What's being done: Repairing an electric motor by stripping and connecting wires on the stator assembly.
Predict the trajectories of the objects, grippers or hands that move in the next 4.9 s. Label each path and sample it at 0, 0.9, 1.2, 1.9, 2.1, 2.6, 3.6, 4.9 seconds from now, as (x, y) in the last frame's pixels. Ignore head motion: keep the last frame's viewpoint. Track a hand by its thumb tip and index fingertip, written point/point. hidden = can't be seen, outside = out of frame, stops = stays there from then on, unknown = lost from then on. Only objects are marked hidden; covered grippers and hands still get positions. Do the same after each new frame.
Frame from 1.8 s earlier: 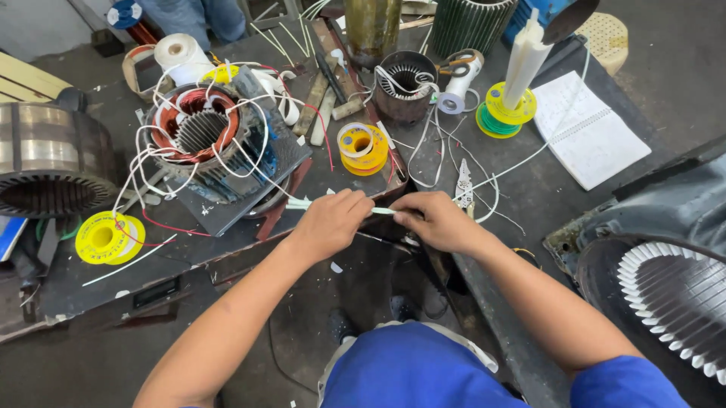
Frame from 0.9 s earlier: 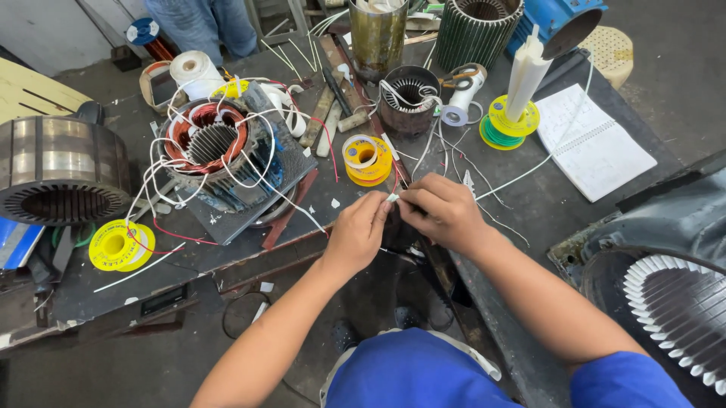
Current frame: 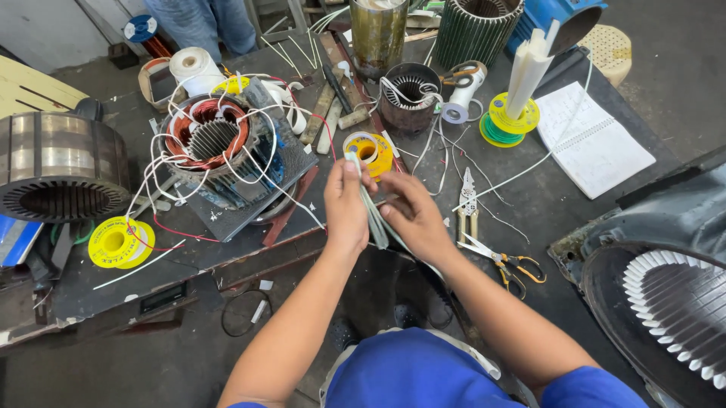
bundle of white insulation sleeving: (368, 202) (328, 193) (327, 199) (356, 172) (347, 155) (320, 156) (294, 170) (323, 212)
left hand: (348, 164)/(364, 164) (366, 208)/(372, 187) (349, 201)/(348, 201) (349, 178)/(360, 188) (336, 163)/(352, 177) (314, 154)/(335, 163) (272, 146)/(289, 143) (308, 220)/(315, 221)
right hand: (383, 208)/(381, 176) (380, 205)/(372, 213) (375, 210)/(370, 201) (371, 158)/(365, 159) (358, 146)/(362, 143) (323, 147)/(327, 135) (319, 222)/(315, 205) (348, 209)/(341, 195)

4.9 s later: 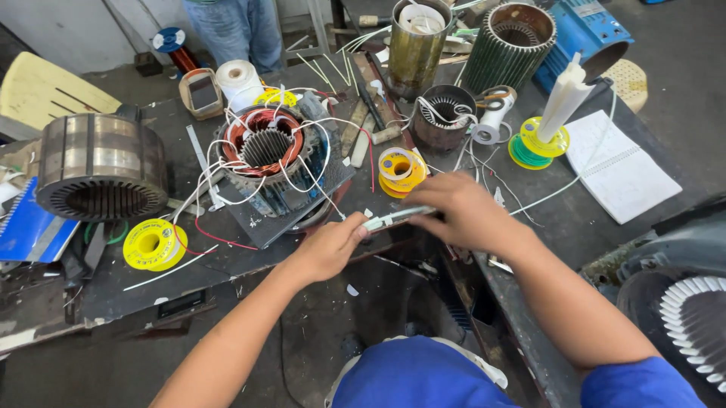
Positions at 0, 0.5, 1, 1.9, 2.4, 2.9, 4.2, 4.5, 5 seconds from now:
orange and black scissors: (501, 265) (501, 265) (579, 260) (607, 269) (643, 252) (644, 257) (677, 244) (687, 237) (672, 233)
bundle of white insulation sleeving: (380, 222) (383, 207) (437, 217) (479, 242) (521, 241) (527, 240) (532, 203) (540, 208) (544, 216)
left hand: (362, 230)/(365, 231) (377, 214)/(385, 219) (434, 222)/(432, 222) (473, 242)/(475, 247) (518, 241)/(519, 245) (525, 238)/(525, 243) (526, 201)/(537, 198) (536, 209)/(541, 212) (538, 216)/(545, 219)
right hand: (410, 220)/(403, 206) (505, 239)/(503, 226) (551, 312)/(549, 287) (540, 312)/(540, 290) (520, 291)/(522, 278) (515, 282)/(522, 279) (548, 278)/(523, 272) (556, 268)/(530, 261) (558, 260)/(534, 256)

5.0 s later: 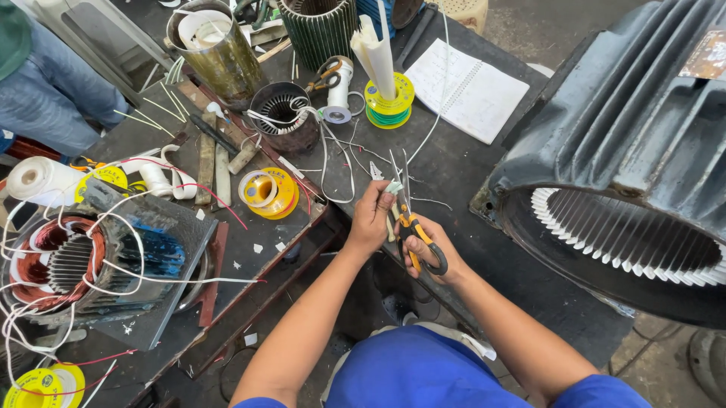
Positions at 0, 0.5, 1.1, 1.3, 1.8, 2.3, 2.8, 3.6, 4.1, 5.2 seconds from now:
orange and black scissors: (410, 224) (414, 228) (394, 247) (394, 243) (397, 237) (399, 225) (429, 227) (458, 254) (458, 254) (426, 265)
bundle of white insulation sleeving: (391, 189) (383, 178) (372, 174) (369, 174) (369, 173) (385, 189) (357, 183) (360, 204) (369, 230) (384, 192)
left hand: (385, 193)/(394, 191) (376, 183)/(382, 178) (363, 178)/(369, 169) (364, 178)/(365, 175) (365, 176)/(367, 176) (382, 190)/(383, 186) (356, 177)/(357, 181) (336, 185)/(340, 184) (394, 231)/(391, 223) (381, 206)/(388, 205)
right hand: (406, 236)/(395, 234) (399, 245)/(396, 234) (391, 265)/(383, 260) (391, 265)/(382, 258) (393, 262)/(385, 254) (393, 247)/(386, 238) (415, 244)/(433, 216) (394, 230)/(394, 220) (405, 228)/(400, 218) (427, 296)/(408, 277)

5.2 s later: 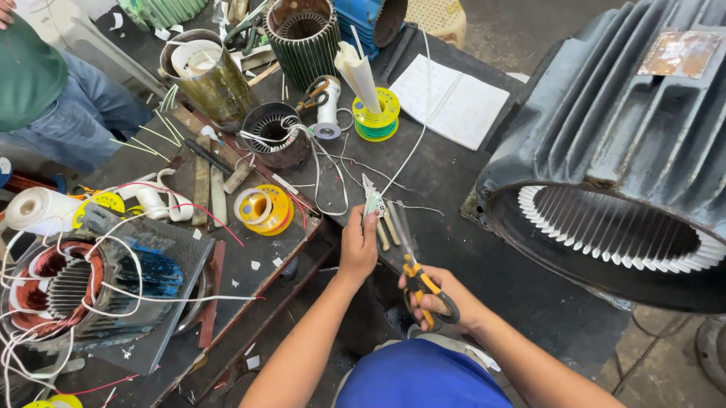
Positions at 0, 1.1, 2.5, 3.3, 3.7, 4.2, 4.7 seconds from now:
orange and black scissors: (413, 272) (392, 271) (388, 269) (385, 261) stops
bundle of white insulation sleeving: (372, 205) (360, 214) (355, 206) (343, 211) (339, 213) (364, 223) (369, 234)
left hand: (371, 219)/(377, 218) (358, 219)/(362, 213) (353, 214)/(355, 208) (343, 218)/(345, 205) (339, 217)/(341, 205) (359, 226)/(363, 222) (365, 239)/(366, 233)
right hand: (419, 304)/(400, 286) (403, 298)/(386, 290) (406, 290)/(380, 293) (418, 288)/(387, 290) (423, 281)/(389, 293) (416, 285)/(383, 278) (412, 299)/(380, 280)

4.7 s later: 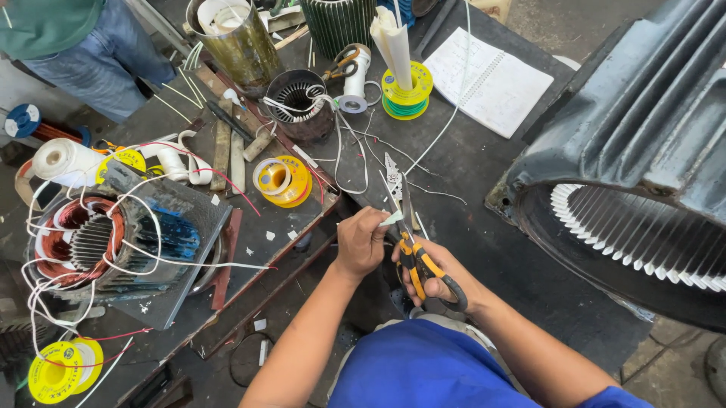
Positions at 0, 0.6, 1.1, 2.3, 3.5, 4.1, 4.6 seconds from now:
orange and black scissors: (412, 249) (406, 257) (466, 226) stops
bundle of white insulation sleeving: (390, 219) (381, 215) (307, 233) (169, 343) (162, 313) (125, 332) (144, 340)
short white sleeving piece: hidden hidden (297, 234) (176, 345) (215, 361) (144, 351) (154, 356)
left hand: (385, 223)/(387, 217) (375, 216)/(378, 212) (303, 240)/(310, 231) (176, 359)/(190, 359) (168, 324)/(167, 312) (123, 335)/(123, 329) (143, 353)/(141, 338)
right hand: (431, 291)/(397, 266) (398, 286)/(396, 271) (474, 251)/(481, 222) (163, 332)/(169, 339) (194, 342)/(193, 338) (139, 340)/(135, 335) (143, 341)/(137, 339)

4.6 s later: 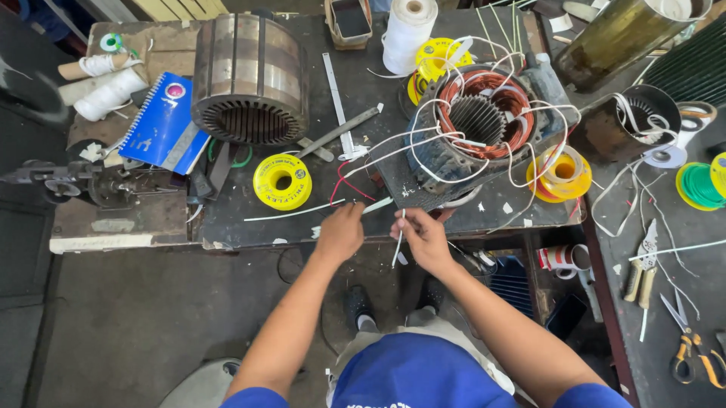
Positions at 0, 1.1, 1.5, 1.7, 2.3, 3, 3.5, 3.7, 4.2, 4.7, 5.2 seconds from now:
long white sleeving piece: (295, 213) (293, 212) (272, 225) (263, 229) (408, 246) (592, 305) (596, 280) (579, 250) (586, 272) (590, 260) (602, 258)
short white sleeving piece: (399, 238) (363, 227) (366, 233) (365, 234) (415, 234) (611, 293) (608, 260) (584, 235) (597, 274) (592, 261) (605, 259)
left hand: (358, 221)/(363, 208) (274, 225)/(271, 220) (251, 238)/(249, 233) (250, 249)/(244, 246) (403, 267)/(400, 262) (629, 255)/(646, 243) (615, 226)/(621, 212) (582, 205)/(580, 190) (589, 268)/(576, 270) (583, 260)/(577, 265) (596, 258)/(589, 263)
right hand: (399, 220)/(394, 214) (370, 235)/(354, 223) (371, 238)/(355, 226) (370, 238)/(356, 226) (422, 221)/(420, 210) (607, 262)/(603, 249) (601, 260)/(594, 249) (589, 270)/(580, 263) (621, 280)/(603, 273) (668, 354)/(683, 335) (670, 366)/(702, 349)

